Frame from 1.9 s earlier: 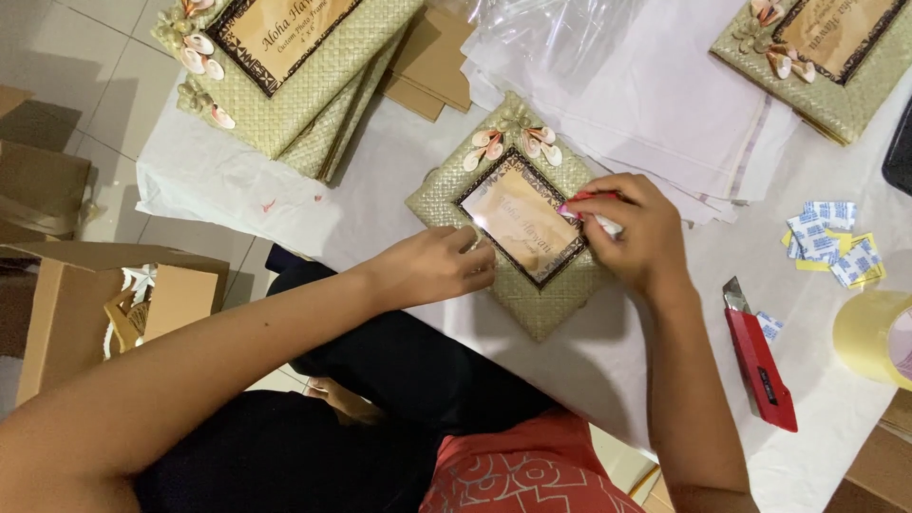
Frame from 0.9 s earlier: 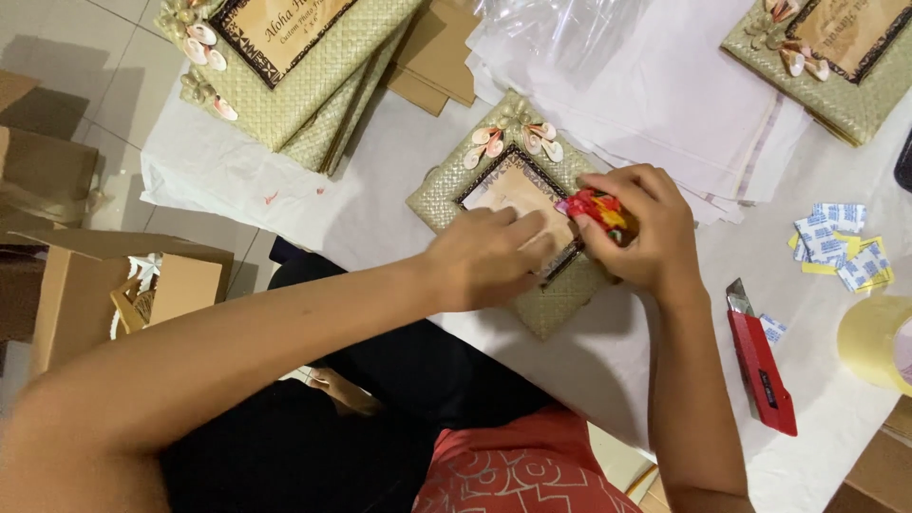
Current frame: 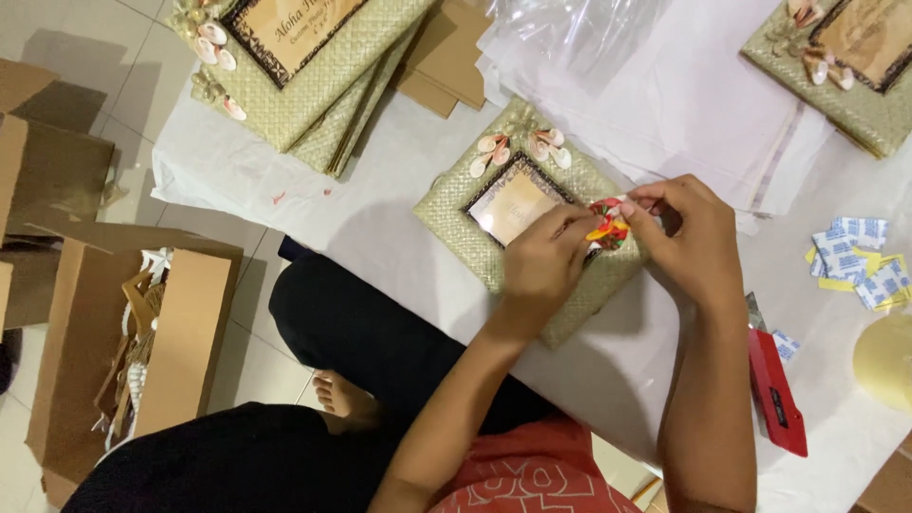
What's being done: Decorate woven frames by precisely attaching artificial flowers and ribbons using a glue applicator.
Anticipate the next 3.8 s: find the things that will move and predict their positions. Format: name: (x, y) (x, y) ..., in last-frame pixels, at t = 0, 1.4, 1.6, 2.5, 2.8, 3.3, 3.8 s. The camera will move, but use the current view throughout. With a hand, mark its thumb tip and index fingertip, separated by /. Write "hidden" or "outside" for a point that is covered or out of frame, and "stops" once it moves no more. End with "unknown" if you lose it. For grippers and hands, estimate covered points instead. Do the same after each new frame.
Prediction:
woven photo frame with shell flowers: (530, 218) (544, 224) (544, 223) (549, 230) stops
small red multicolored cloth: (607, 224) (579, 194) (611, 225) (549, 176) (577, 199) (606, 219) (540, 180)
left hand: (598, 232)/(604, 222) (557, 195)/(580, 195) (605, 251)/(600, 236) (540, 187)/(544, 170) (568, 242)/(580, 208) (609, 240)/(613, 227) (524, 198)/(536, 176)
right hand: (623, 209)/(633, 199) (618, 253)/(630, 198) (623, 254)/(632, 199) stops

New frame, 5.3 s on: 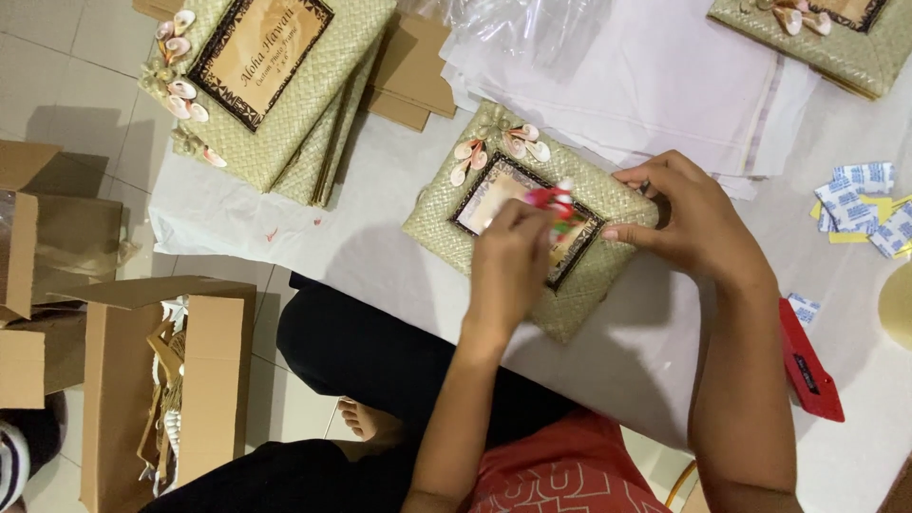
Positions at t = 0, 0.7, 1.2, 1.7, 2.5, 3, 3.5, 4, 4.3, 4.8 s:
small red multicolored cloth: (553, 207) (574, 252) (598, 227) (601, 229) (597, 231) (568, 263) (581, 261) (510, 247) (465, 215) (474, 215)
left hand: (540, 232)/(561, 215) (548, 275)/(569, 275) (589, 237)/(597, 224) (593, 238)/(605, 231) (579, 252)/(599, 234) (537, 270)/(570, 267) (550, 280)/(581, 255) (487, 250)/(508, 244) (442, 223)/(453, 212) (472, 228)/(467, 213)

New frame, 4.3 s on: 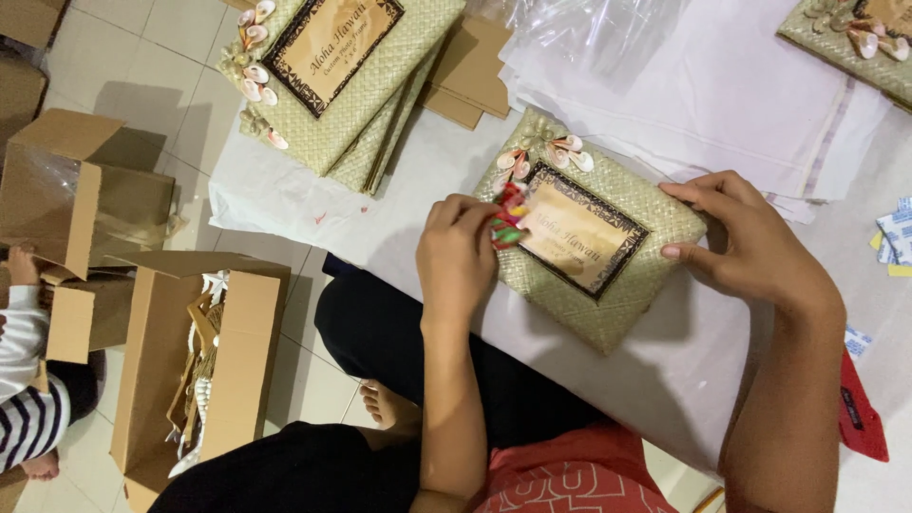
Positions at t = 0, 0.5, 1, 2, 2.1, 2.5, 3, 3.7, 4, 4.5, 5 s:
small red multicolored cloth: (509, 212) (518, 213) (533, 182) (614, 196) (636, 212) (611, 194) (565, 167) (651, 215) (649, 229) (622, 268) (655, 228)
left hand: (485, 218)/(497, 208) (515, 226)/(510, 211) (517, 207)/(527, 185) (610, 216)/(618, 204) (630, 234)/(649, 216) (606, 213)/(611, 206) (552, 193)/(558, 166) (641, 253)/(649, 224) (617, 256)/(646, 237) (598, 273)/(618, 268) (636, 245)/(658, 227)

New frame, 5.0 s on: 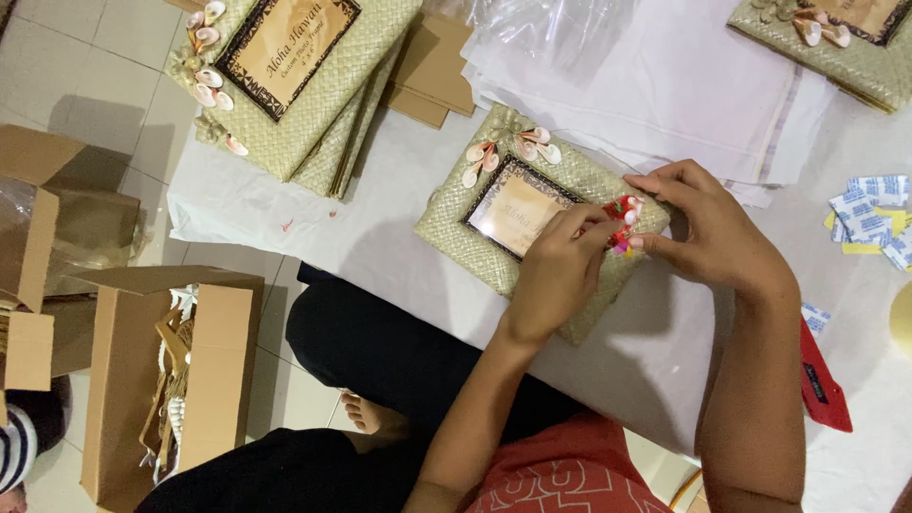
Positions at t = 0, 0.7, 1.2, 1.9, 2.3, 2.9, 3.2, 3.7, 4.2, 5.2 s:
small red multicolored cloth: (621, 222) (556, 280) (498, 231) (588, 271) (505, 239) (500, 189) (509, 158) (527, 162) (533, 168) (606, 202)
left hand: (604, 240)/(624, 221) (522, 287)/(552, 280) (478, 241)/(500, 231) (573, 282)/(597, 270) (485, 243)/(512, 239) (487, 207)/(488, 193) (506, 177)/(504, 170) (518, 172)/(522, 193) (520, 175)/(522, 190) (596, 248)/(604, 203)

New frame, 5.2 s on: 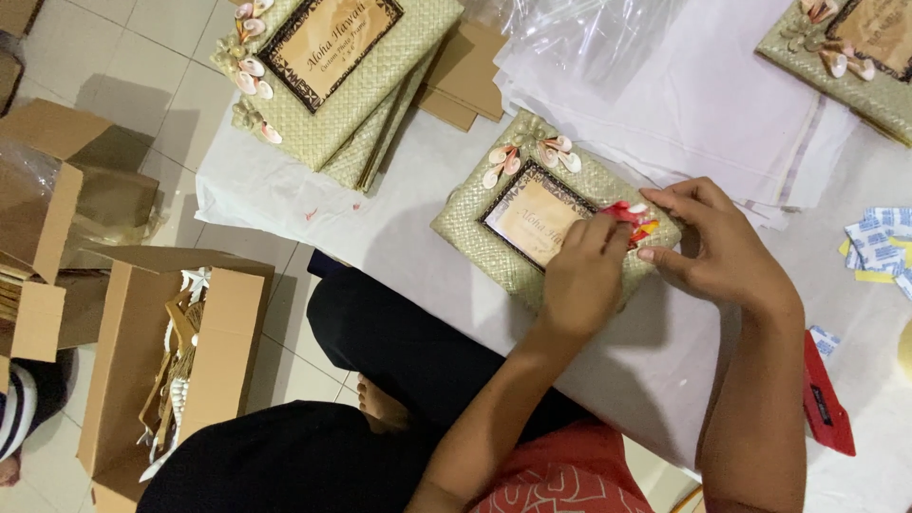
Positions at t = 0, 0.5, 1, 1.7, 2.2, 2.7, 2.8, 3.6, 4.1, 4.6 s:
small red multicolored cloth: (630, 221) (629, 233) (550, 200) (590, 206) (628, 226) (619, 227) (609, 231) (540, 197) (628, 234) (525, 198)
left hand: (616, 266)/(628, 222) (604, 252)/(622, 238) (521, 220)/(547, 195) (585, 224)/(588, 209) (612, 241)/(621, 239) (593, 241)/(608, 237) (586, 243)/(600, 238) (533, 220)/(540, 210) (602, 249)/(618, 248) (505, 214)/(515, 203)
right hand: (641, 256)/(642, 192) (656, 247)/(642, 188) (647, 247)/(642, 187) (648, 243)/(644, 186) (639, 237)/(640, 182) (640, 237)/(645, 185) (640, 235)/(644, 182) (638, 233)/(644, 182) (649, 228)/(644, 179) (648, 229)/(644, 180)

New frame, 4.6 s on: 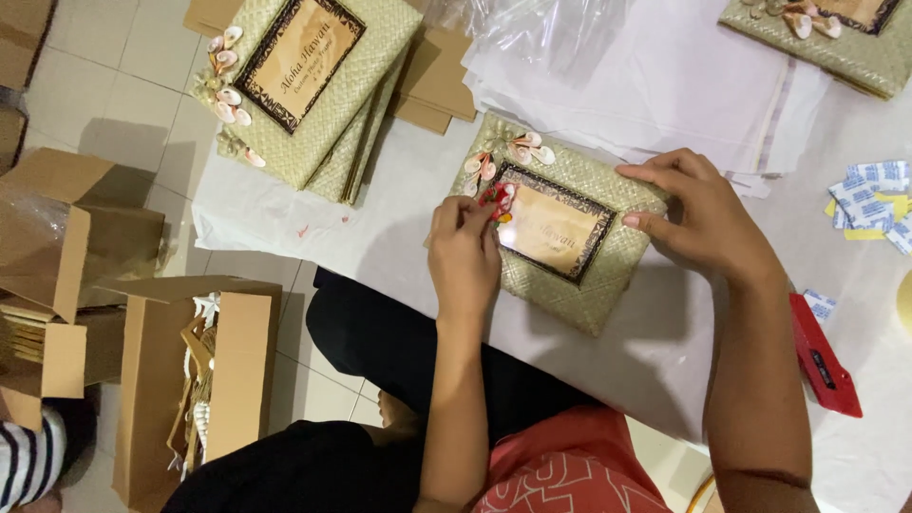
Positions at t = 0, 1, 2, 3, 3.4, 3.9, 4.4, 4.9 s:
small red multicolored cloth: (502, 201) (581, 255) (539, 225) (501, 224) (450, 228) (451, 183) (439, 221) (442, 224)
left hand: (484, 219)/(493, 206) (554, 261)/(568, 264) (528, 246)/(533, 229) (487, 240)/(495, 228) (434, 245)/(449, 226) (434, 202)/(446, 175) (423, 232)/(438, 211) (423, 235)/(440, 213)

